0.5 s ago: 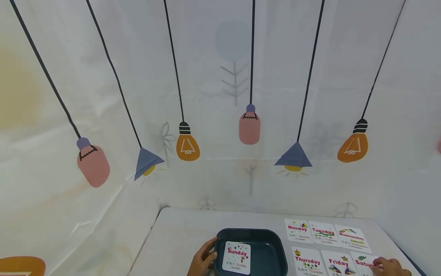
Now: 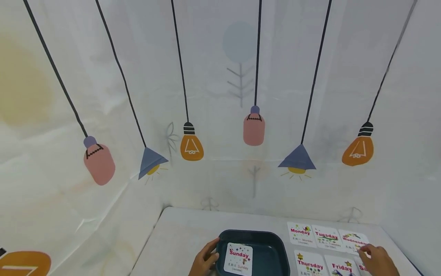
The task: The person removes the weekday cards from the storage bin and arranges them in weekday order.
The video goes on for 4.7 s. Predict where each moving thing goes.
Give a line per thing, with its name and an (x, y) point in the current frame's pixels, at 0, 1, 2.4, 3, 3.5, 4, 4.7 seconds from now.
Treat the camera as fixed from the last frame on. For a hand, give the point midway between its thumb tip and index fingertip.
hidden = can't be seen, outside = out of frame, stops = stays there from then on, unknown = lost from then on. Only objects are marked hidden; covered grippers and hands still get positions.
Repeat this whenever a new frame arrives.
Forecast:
right hand: (366, 262) (299, 233) (243, 245) (239, 248) (238, 256) (239, 262) (236, 260)

